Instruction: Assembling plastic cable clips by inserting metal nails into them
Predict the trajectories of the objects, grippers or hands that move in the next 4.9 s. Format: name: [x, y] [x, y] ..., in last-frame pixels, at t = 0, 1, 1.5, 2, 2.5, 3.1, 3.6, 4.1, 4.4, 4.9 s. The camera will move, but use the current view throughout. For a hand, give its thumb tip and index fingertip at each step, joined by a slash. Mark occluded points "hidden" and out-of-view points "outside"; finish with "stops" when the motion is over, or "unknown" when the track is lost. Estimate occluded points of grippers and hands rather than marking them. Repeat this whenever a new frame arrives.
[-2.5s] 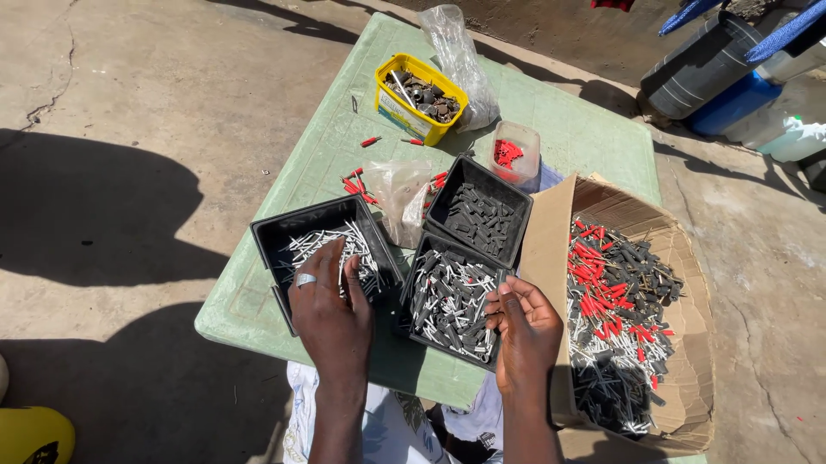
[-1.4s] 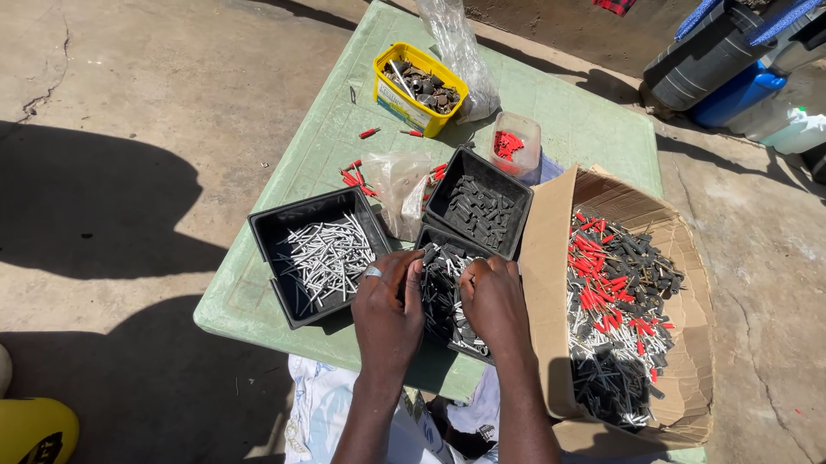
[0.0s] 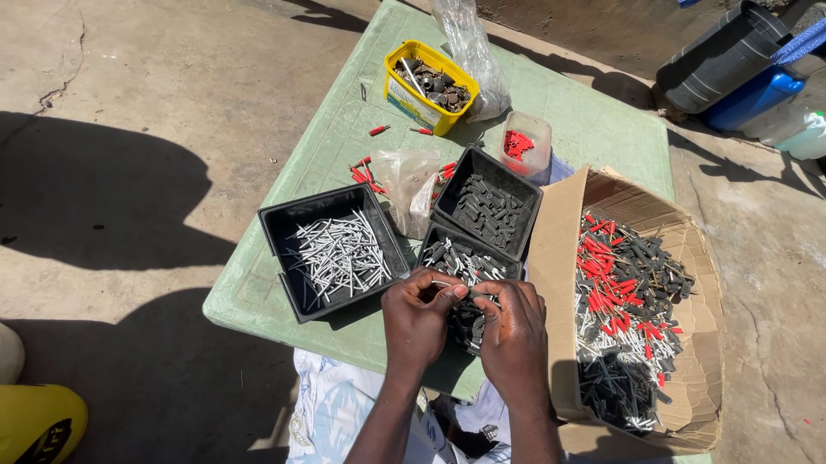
long white pin: [445, 286] [427, 271] [428, 279] [429, 285] [450, 281] [508, 294] [615, 325] [606, 320] [507, 272] [421, 241]
red plastic sleeve: hidden [446, 276] [434, 286] [431, 290] [443, 295] hidden hidden hidden hidden hidden
dark grey plastic clip: [475, 295] [508, 300] [509, 305] [514, 300] hidden hidden hidden hidden hidden hidden
left hand: [463, 287]/[464, 286] [428, 261]/[432, 269] [423, 259]/[425, 271] [425, 260]/[423, 271] [441, 269]/[455, 269] [489, 302]/[491, 299] [476, 284]/[484, 288] [511, 282]/[524, 271] [483, 304]/[486, 284] [474, 300]/[467, 304]
right hand: [487, 303]/[479, 295] [520, 306]/[520, 298] [518, 308]/[519, 298] [526, 303]/[522, 295] [502, 264]/[502, 248] [501, 293]/[497, 301] [630, 323]/[617, 324] [623, 315]/[615, 318] [512, 263]/[513, 266] [419, 224]/[416, 224]

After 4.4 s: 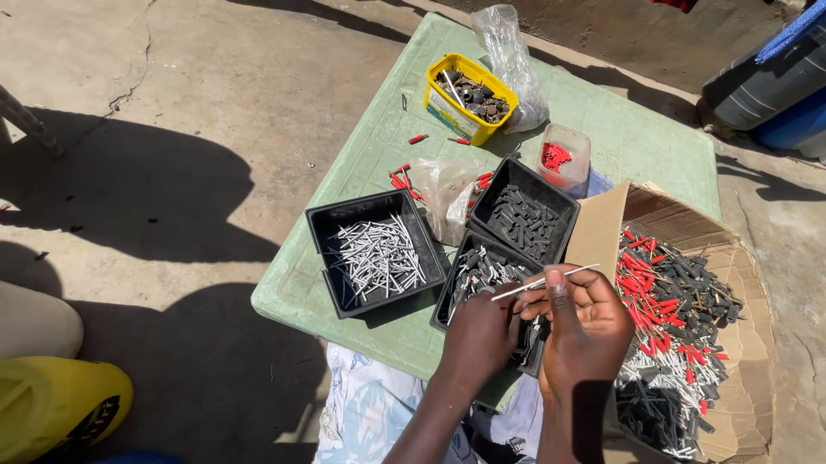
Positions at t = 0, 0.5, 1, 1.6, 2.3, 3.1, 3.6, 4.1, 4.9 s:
long white pin: [545, 281] [458, 246] hidden hidden hidden hidden hidden hidden hidden
dark grey plastic clip: hidden hidden hidden [474, 258] [511, 307] [508, 310] [509, 313] [515, 316] [539, 341]
left hand: [516, 313]/[519, 293] [506, 309]/[499, 312] [461, 262]/[479, 255] [457, 260]/[474, 254] [513, 299]/[511, 300] [513, 297]/[515, 301] [507, 303]/[507, 304] [511, 301]/[512, 303] [527, 308]/[528, 325]
right hand: [551, 272]/[550, 276] [458, 230]/[455, 230] [530, 278]/[528, 273] [509, 316]/[509, 300] [517, 314]/[519, 301] [515, 312]/[518, 301] [519, 327]/[520, 310] [533, 331]/[526, 312] [545, 331]/[537, 334]

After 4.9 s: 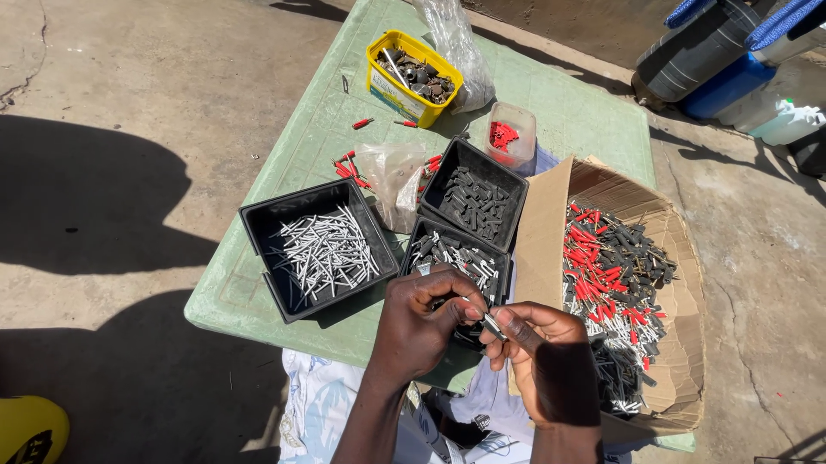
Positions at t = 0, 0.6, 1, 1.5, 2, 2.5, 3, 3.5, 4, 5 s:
dark grey plastic clip: [493, 326] [491, 299] hidden hidden hidden hidden hidden hidden hidden hidden
short white pin: hidden [457, 275] [445, 267] [426, 254] hidden hidden hidden hidden hidden hidden
left hand: [478, 295]/[480, 312] [442, 265]/[447, 272] [428, 258]/[430, 260] [407, 250]/[411, 249] [368, 242]/[372, 232] [420, 254]/[426, 242] [467, 278]/[469, 273] [476, 285]/[479, 281] [476, 282]/[479, 277] [476, 275]/[475, 274]
right hand: [500, 314]/[493, 317] [495, 306]/[494, 289] [506, 254]/[506, 246] [515, 288]/[507, 277] [455, 291]/[450, 285] [448, 280]/[451, 269] [485, 303]/[493, 284] [487, 298]/[490, 288] [496, 300]/[499, 292] [499, 296]/[502, 287]

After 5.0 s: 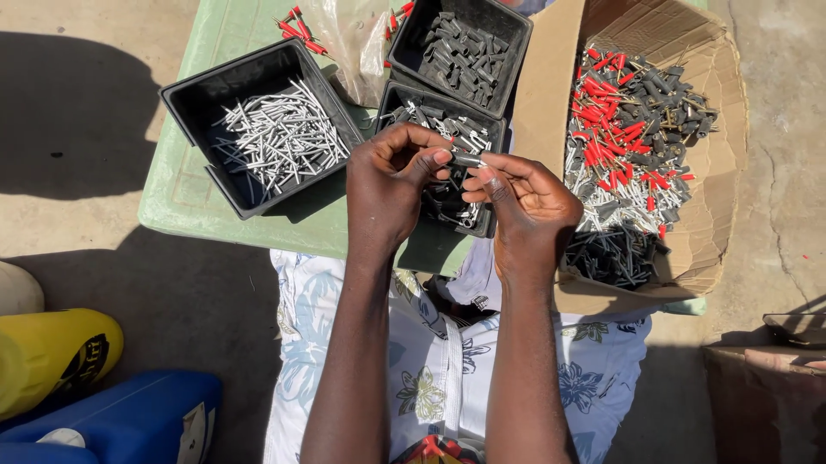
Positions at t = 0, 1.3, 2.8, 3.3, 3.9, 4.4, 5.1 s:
dark grey plastic clip: [466, 161] [435, 157] hidden hidden hidden hidden hidden
left hand: [452, 145]/[452, 144] [415, 152]/[414, 143] [373, 132]/[389, 127] [391, 141]/[402, 128] [436, 166]/[438, 171] [382, 126]/[404, 131] [408, 135]/[409, 134]
right hand: [483, 168]/[488, 158] [503, 174]/[506, 171] [465, 156]/[459, 145] [453, 152]/[444, 141] [442, 184]/[441, 165] [515, 93]/[512, 75] [456, 168]/[461, 172]

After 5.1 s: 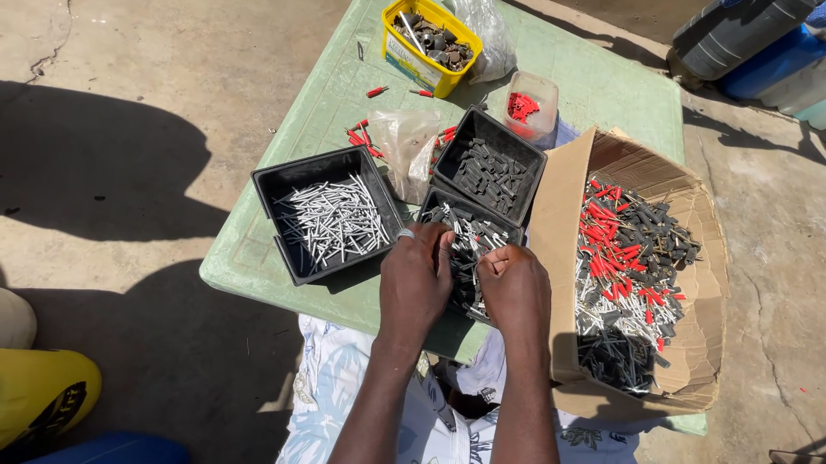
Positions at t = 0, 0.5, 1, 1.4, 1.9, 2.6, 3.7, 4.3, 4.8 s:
dark grey plastic clip: hidden [480, 259] [482, 262] [417, 234] hidden hidden hidden hidden hidden
pair of white pins: hidden hidden hidden [497, 265] [477, 215] hidden hidden hidden hidden
left hand: [450, 233]/[449, 232] [469, 243]/[470, 239] [477, 258]/[472, 248] [411, 225]/[409, 223] [462, 276]/[460, 256] [470, 253]/[471, 256] [432, 229]/[441, 232] [462, 245]/[461, 235] [459, 244]/[460, 247]
right hand: [481, 263]/[484, 266] [493, 270]/[491, 254] [487, 272]/[492, 263] [509, 279]/[519, 271] [488, 228]/[496, 223] [471, 280]/[479, 257] [468, 261]/[472, 253] [471, 263]/[468, 257] [475, 272]/[479, 252]

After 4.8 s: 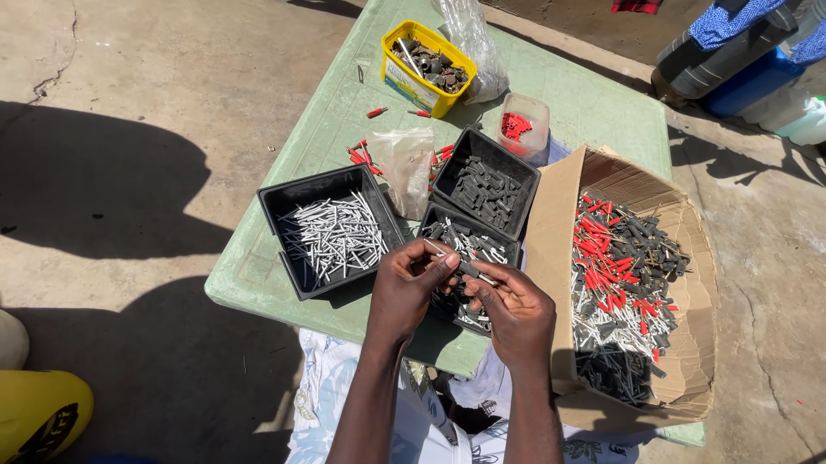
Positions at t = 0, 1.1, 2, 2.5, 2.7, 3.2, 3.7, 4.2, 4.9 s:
long white pin: [443, 253] [418, 247] [433, 252] [443, 250] [451, 251] [459, 260] [505, 270] [494, 228] hidden
dark grey plastic clip: [470, 269] [491, 271] hidden hidden hidden hidden hidden hidden hidden
red plastic sleeve: hidden [427, 253] [439, 257] [456, 263] [463, 267] [467, 275] hidden hidden [475, 278]
left hand: [456, 255]/[457, 258] [417, 241]/[414, 247] [428, 243]/[432, 251] [444, 247]/[446, 256] [456, 251]/[452, 258] [463, 254]/[463, 266] [499, 282]/[503, 293] [474, 279]/[482, 283] [470, 264]/[471, 269]
right hand: [472, 282]/[475, 263] [501, 282]/[500, 270] [552, 185]/[548, 177] [473, 270]/[465, 269] [469, 277]/[462, 286] [471, 288]/[476, 279] [504, 262]/[497, 270] [511, 214]/[507, 217] [478, 281]/[478, 267]

